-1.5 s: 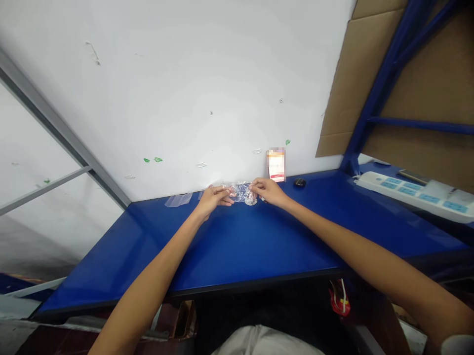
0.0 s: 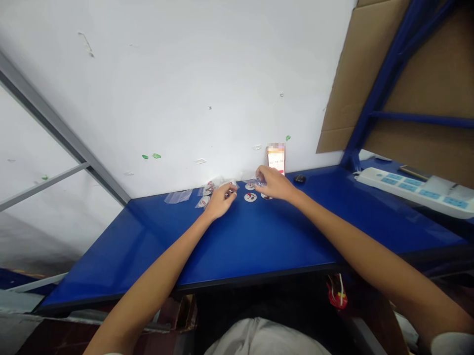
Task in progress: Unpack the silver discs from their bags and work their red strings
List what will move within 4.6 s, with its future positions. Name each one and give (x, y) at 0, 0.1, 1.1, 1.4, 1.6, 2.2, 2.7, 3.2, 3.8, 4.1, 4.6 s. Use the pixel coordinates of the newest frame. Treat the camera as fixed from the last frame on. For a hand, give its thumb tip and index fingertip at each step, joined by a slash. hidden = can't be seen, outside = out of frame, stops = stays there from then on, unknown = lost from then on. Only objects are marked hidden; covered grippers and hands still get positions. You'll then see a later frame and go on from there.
clear plastic zip bag: (250, 178) (253, 178) (249, 184) (245, 188) (243, 191) (246, 195) (258, 171) (260, 182) (248, 187) (249, 189) (250, 193)
silver disc with red string: (250, 197) (250, 197) (228, 188) (231, 184) (233, 190) (249, 195) (261, 183) (259, 186) (257, 188) (256, 192) (253, 195)
silver disc with red string: (250, 186) (250, 186) (250, 186) (250, 186) (250, 186) (250, 186) (250, 186) (250, 183) (234, 176) (232, 188) (245, 193)
left hand: (237, 192)/(240, 190) (243, 198)/(248, 191) (234, 186)/(233, 188) (234, 183)/(231, 185) (239, 188)/(237, 188) (243, 193)/(244, 190) (237, 196)/(241, 194) (249, 184)/(250, 186) (234, 179)/(228, 173) (240, 190)/(243, 186) (243, 197)/(246, 198)
right hand: (256, 187)/(257, 179) (258, 184)/(260, 178) (255, 191)/(257, 184) (252, 195)/(251, 186) (249, 197)/(247, 188) (245, 201)/(246, 192) (253, 175)/(259, 176) (257, 185)/(259, 174) (253, 191)/(252, 181) (252, 197)/(249, 186) (249, 201)/(246, 189)

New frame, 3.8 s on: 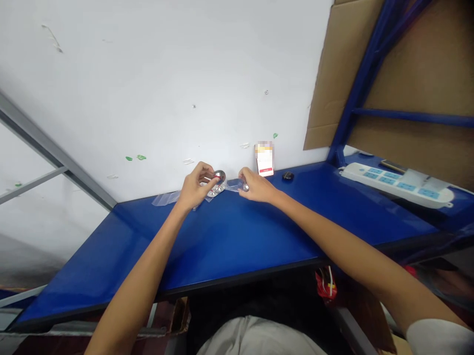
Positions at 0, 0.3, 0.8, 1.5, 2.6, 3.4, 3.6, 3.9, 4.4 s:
clear plastic zip bag: (235, 186) (235, 188) (237, 193) (237, 192) (235, 191) (227, 195) (225, 196) (229, 193) (228, 190)
silver disc with red string: (219, 177) (218, 189) (232, 193) (235, 193) hidden hidden hidden hidden hidden
left hand: (220, 179)/(214, 173) (227, 191)/(230, 186) (230, 197)/(233, 198) (231, 193)/(234, 191) (234, 188)/(234, 189) (221, 187)/(221, 193) (222, 184)/(220, 193) (224, 181)/(226, 185) (225, 182)/(225, 185)
right hand: (241, 191)/(240, 180) (241, 196)/(238, 185) (237, 201)/(234, 188) (238, 200)/(235, 188) (237, 197)/(235, 188) (228, 209)/(226, 194) (227, 201)/(225, 196) (232, 188)/(228, 186) (231, 184)/(232, 185)

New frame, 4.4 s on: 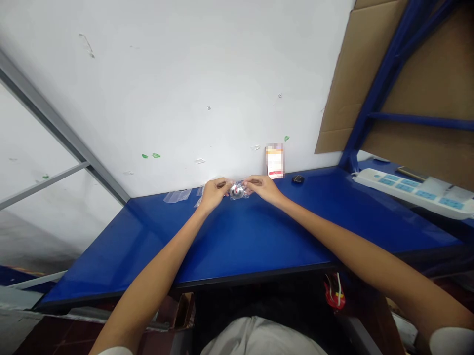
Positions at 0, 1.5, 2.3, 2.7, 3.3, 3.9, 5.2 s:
clear plastic zip bag: (238, 190) (245, 198) (239, 197) (240, 195) (241, 193) (243, 195) (242, 199)
left hand: (236, 182)/(236, 185) (240, 188)/(241, 190) (239, 190)/(241, 189) (237, 187)/(238, 186) (231, 185)/(237, 186) (237, 191)/(238, 188) (243, 196)/(243, 198)
right hand: (242, 184)/(242, 185) (243, 188)/(242, 187) (243, 192)/(241, 188) (242, 189)/(240, 186) (246, 184)/(244, 188) (243, 190)/(243, 187) (245, 194)/(242, 196)

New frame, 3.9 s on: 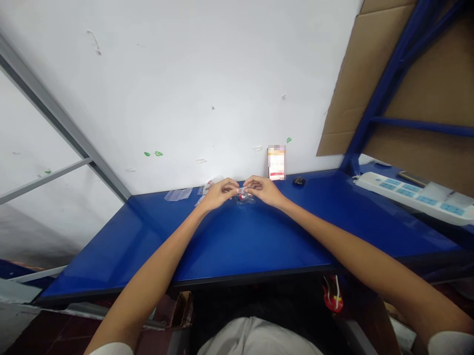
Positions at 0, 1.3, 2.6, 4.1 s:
left hand: (239, 191)/(240, 188) (244, 196)/(244, 198) (242, 191)/(241, 193) (241, 191)/(241, 192)

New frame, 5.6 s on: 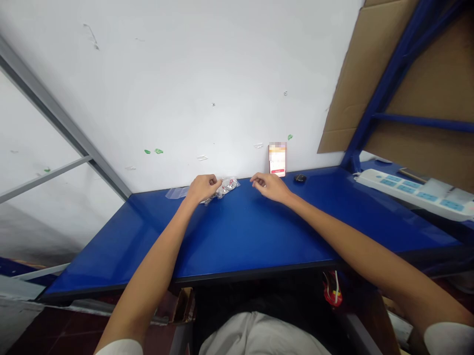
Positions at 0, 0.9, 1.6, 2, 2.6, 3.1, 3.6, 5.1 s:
clear plastic zip bag: (176, 193) (181, 190) (228, 187) (243, 196) (244, 200) (242, 198) (246, 198) (247, 198)
silver disc with red string: hidden (265, 193) (261, 193) (258, 183) (242, 186) (234, 185) (236, 186) (237, 196)
left hand: (221, 180)/(216, 186) (191, 190)/(185, 189) (228, 187)/(233, 184) (243, 194)/(245, 195) (245, 188)/(243, 185) (237, 185)/(233, 184) (236, 182)/(235, 184) (243, 196)/(240, 192)
right hand: (255, 184)/(251, 183) (262, 186)/(258, 187) (263, 190)/(263, 194) (258, 181)/(256, 185) (245, 183)/(244, 184) (247, 196)/(245, 195) (250, 204)/(247, 195) (246, 212)/(240, 190)

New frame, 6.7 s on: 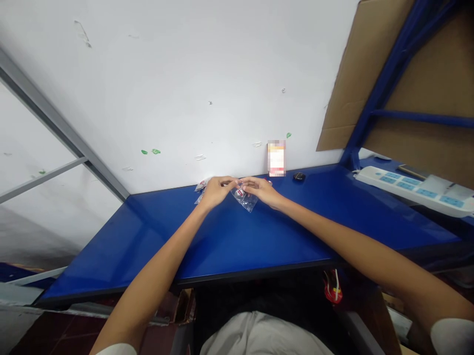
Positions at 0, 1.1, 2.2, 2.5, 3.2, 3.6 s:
clear plastic zip bag: (245, 196) (265, 173) (246, 199) (249, 201) (253, 203) (252, 199)
silver disc with red string: (241, 192) (266, 179) (254, 199) stops
silver disc with red string: (270, 182) hidden (238, 198) (239, 202) (244, 204) (244, 199)
right hand: (241, 188)/(237, 183) (263, 162)/(260, 157) (250, 211)/(238, 187) (251, 212)/(236, 190) (261, 211)/(254, 201) (256, 205)/(246, 195)

